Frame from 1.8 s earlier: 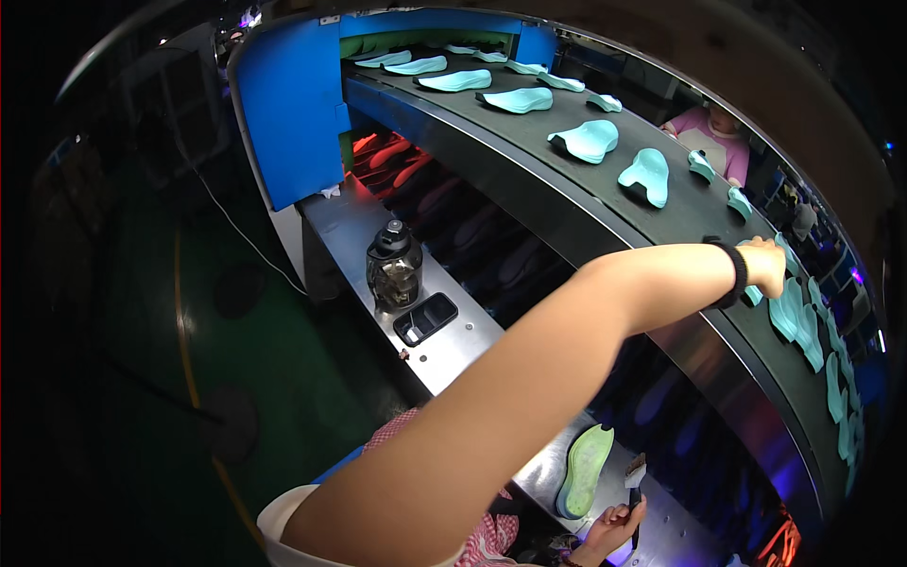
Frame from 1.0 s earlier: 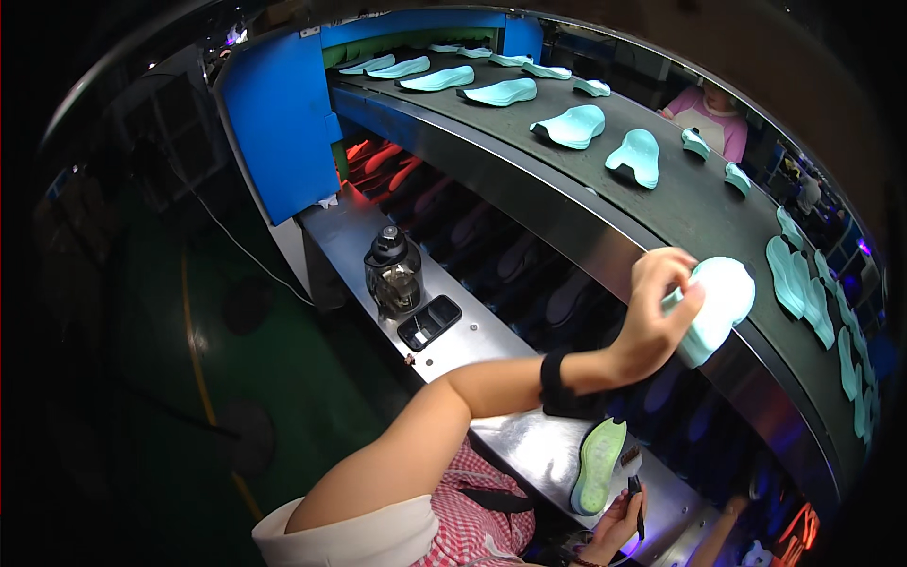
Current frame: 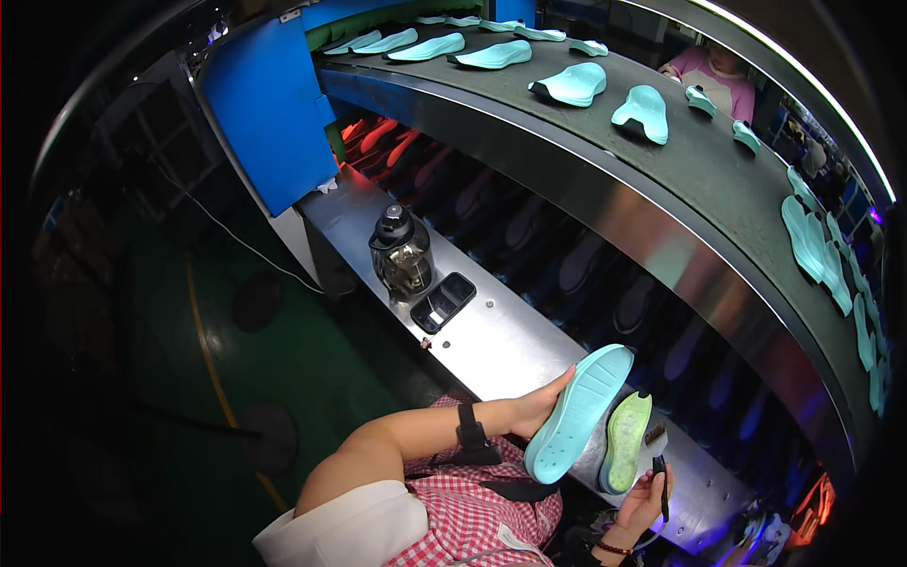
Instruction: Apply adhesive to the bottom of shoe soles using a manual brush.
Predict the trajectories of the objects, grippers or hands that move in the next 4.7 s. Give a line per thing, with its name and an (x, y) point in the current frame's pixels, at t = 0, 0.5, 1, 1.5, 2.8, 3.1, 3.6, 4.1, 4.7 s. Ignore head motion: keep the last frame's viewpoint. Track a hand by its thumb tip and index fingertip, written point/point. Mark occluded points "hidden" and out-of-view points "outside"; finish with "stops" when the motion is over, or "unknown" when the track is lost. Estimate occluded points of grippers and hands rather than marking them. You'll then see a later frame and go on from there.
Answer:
black-handled glue brush: (659, 466) (641, 458) (626, 424) (642, 400) (615, 466) (629, 465) (611, 495) (627, 470) (614, 498)
turquoise shoe sole: (578, 412) (596, 422) (589, 414) (590, 423) (581, 399) (579, 370) (584, 362) (631, 375) (621, 446)
left hand: (574, 366)/(607, 395) (593, 371)/(631, 402) (567, 359)/(617, 388) (573, 370)/(618, 396) (556, 347)/(606, 370) (536, 326)/(598, 335) (532, 313)/(610, 323) (571, 367)/(637, 381) (612, 405)/(612, 425)
right hand: (662, 476)/(668, 464) (644, 469)/(654, 454) (631, 431)/(636, 416) (643, 404)/(645, 392) (614, 465)/(617, 449) (610, 470)/(618, 455) (611, 495)/(619, 481) (629, 476)/(631, 460) (612, 505)/(614, 492)

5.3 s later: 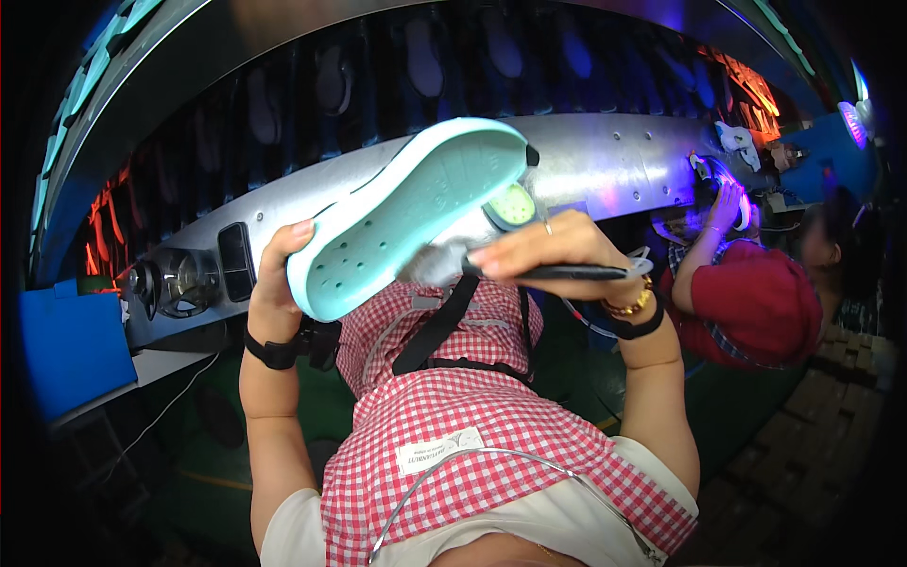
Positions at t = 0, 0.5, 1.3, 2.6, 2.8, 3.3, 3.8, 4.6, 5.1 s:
black-handled glue brush: (503, 268) (486, 282) (441, 300) (438, 239) (440, 250) (476, 280) (492, 239) (450, 185) (543, 183)
turquoise shoe sole: (407, 215) (342, 218) (343, 213) (348, 158) (353, 151) (424, 216) (402, 227) (390, 174) (320, 105)
left hand: (296, 225)/(329, 217) (267, 197)/(340, 162) (262, 212)/(335, 156) (266, 203)/(332, 151) (257, 195)/(331, 147) (364, 201)/(405, 204) (350, 213)/(385, 208) (332, 189)/(377, 176) (206, 179)/(276, 136)
right hand: (511, 289)/(498, 275) (496, 298)/(485, 269) (428, 317)/(409, 299) (445, 258)/(429, 230) (444, 268)/(430, 242) (485, 298)/(461, 293) (498, 250)/(476, 239) (450, 191)/(443, 176) (556, 195)/(548, 178)

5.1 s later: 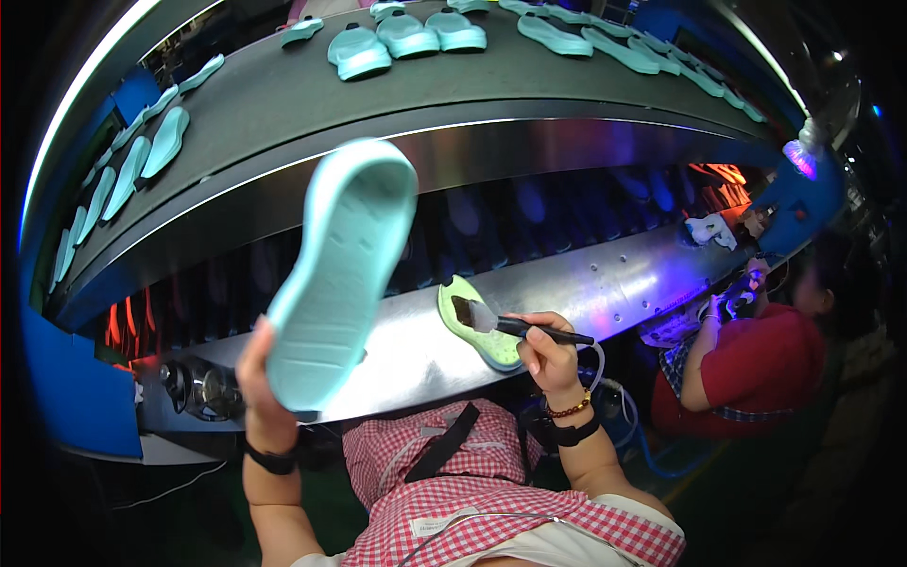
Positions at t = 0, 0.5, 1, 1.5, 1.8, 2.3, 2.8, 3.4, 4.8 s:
black-handled glue brush: (517, 327) (502, 326) (502, 329) (498, 325) (517, 332) (499, 308) (429, 309) (426, 359) (444, 368)
turquoise shoe sole: (340, 269) (237, 94) (237, 94) (237, 94) (237, 94) (237, 94) hidden hidden hidden
turquoise shoe sole: (359, 51) (359, 51) (359, 51) (395, 56) (331, 173) (382, 356) (417, 360) (406, 364) (338, 299)
left hand: (257, 318)/(310, 294) (260, 74)/(279, 70) (343, 71)/(378, 37) (408, 75)/(386, 62) (229, 193)/(249, 162) (352, 339)/(396, 336) (356, 340)/(414, 321) (340, 342)/(399, 317) (291, 344)/(347, 301)
right hand: (529, 335)/(521, 323) (507, 327)/(500, 318) (511, 332)/(505, 322) (499, 331)/(492, 315) (518, 337)/(516, 324) (509, 309)/(504, 295) (421, 315)/(419, 300) (421, 372)/(410, 358) (456, 368)/(443, 356)

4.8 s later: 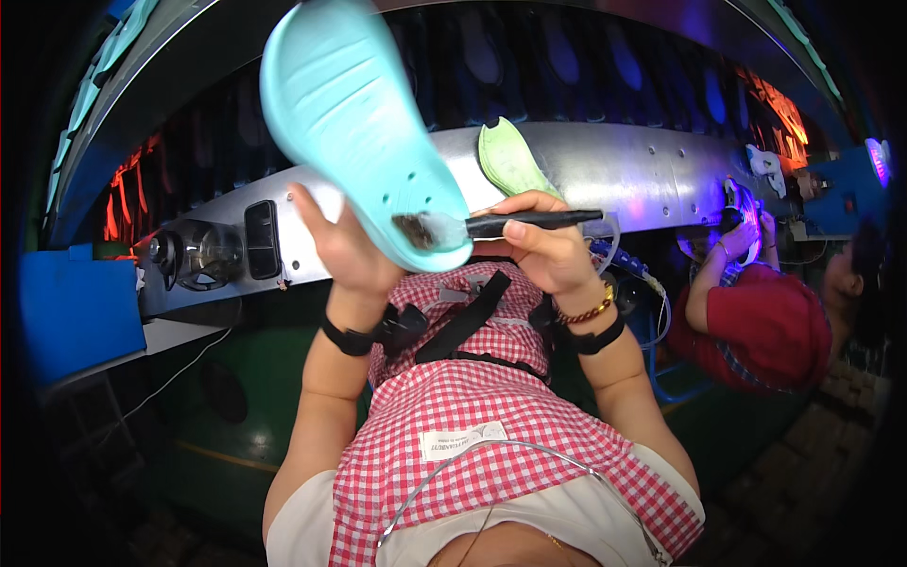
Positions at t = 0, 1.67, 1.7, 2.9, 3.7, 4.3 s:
black-handled glue brush: (493, 224) (502, 212) (493, 214) (496, 240) (477, 265) (503, 259)
turquoise shoe sole: (363, 135) (429, 210) (428, 209) (360, 165) (403, 127) (457, 129)
left hand: (295, 185)/(374, 130) (349, 178)/(428, 154) (350, 180)/(426, 154) (266, 173)/(348, 109) (322, 178)/(411, 138) (362, 156)/(418, 137)
right hand: (509, 226)/(494, 208) (489, 239)/(482, 214) (484, 237)/(477, 213) (501, 258)/(490, 237) (477, 280)/(460, 256) (509, 283)/(496, 262)

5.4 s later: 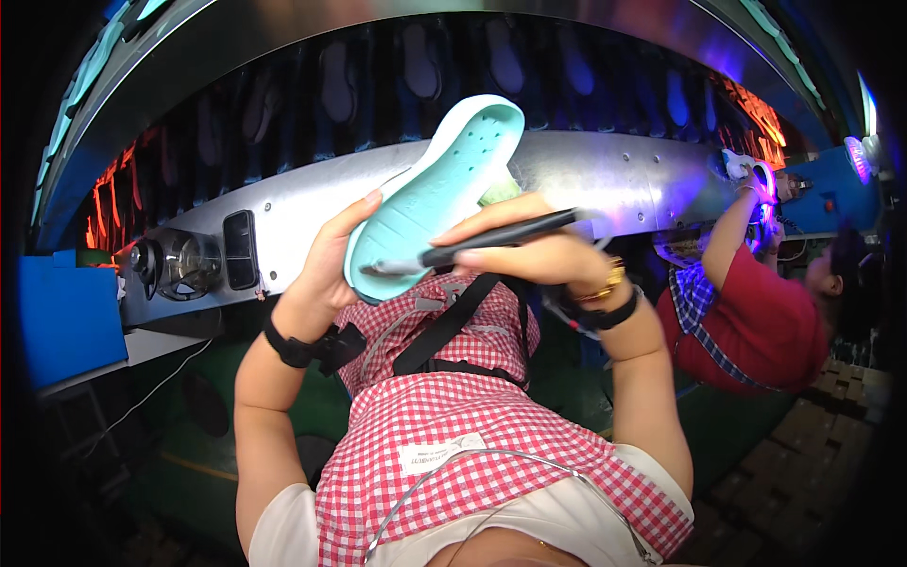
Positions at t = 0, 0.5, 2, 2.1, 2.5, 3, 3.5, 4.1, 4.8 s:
black-handled glue brush: (465, 249) (505, 156) (557, 199) (561, 196) (544, 184) (433, 170) (453, 190) (459, 236) (451, 251)
turquoise shoe sole: (432, 198) (423, 205) hidden (136, 15) stops
turquoise shoe sole: hidden hidden outside outside (361, 195) (413, 221) (403, 224) (336, 189) (379, 141)
left hand: (381, 192)/(414, 190) (378, 204)/(418, 201) outside outside (308, 188)/(390, 173) (345, 199)/(405, 175) (325, 202)/(391, 171) (250, 227)/(307, 155) (314, 193)/(382, 155)
right hand: (468, 267)/(449, 247) (498, 162)/(500, 142) (564, 200)/(559, 186) (565, 199)/(560, 185) (549, 187)/(543, 172) (422, 180)/(419, 164) (446, 224)/(435, 199) (459, 257)/(446, 232) (456, 255)/(442, 234)

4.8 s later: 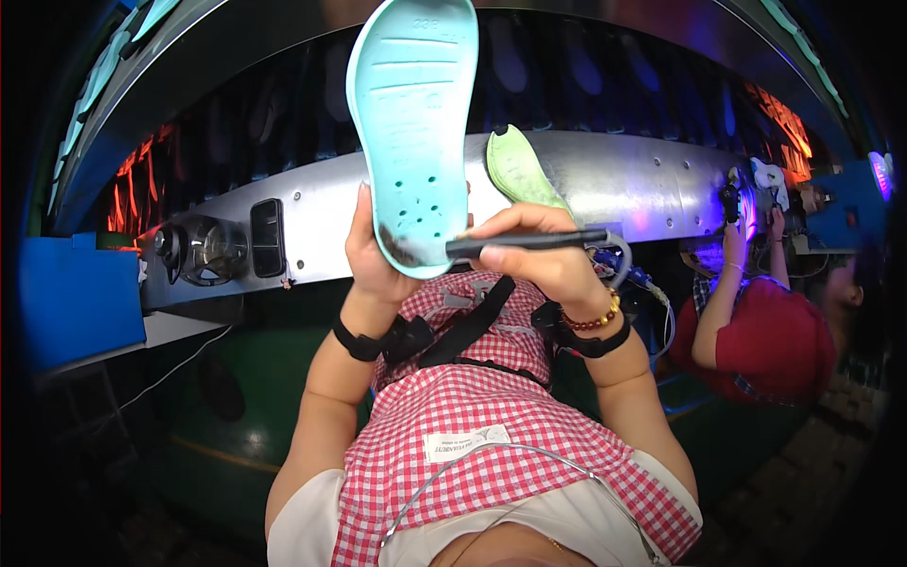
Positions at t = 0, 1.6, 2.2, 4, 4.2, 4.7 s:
black-handled glue brush: (485, 247) (539, 291) (506, 291) (494, 255) (494, 226) (491, 237)
turquoise shoe sole: (414, 135) (384, 207) (388, 205) (400, 121) (396, 119) (410, 118)
left hand: (347, 185)/(417, 148) (311, 204)/(365, 176) (306, 188)/(380, 150) (324, 165)/(404, 115) stops
right hand: (491, 252)/(477, 229) (545, 298)/(536, 275) (492, 289)/(479, 269) (496, 257)/(484, 232) (497, 242)/(484, 217) (497, 253)/(480, 231)

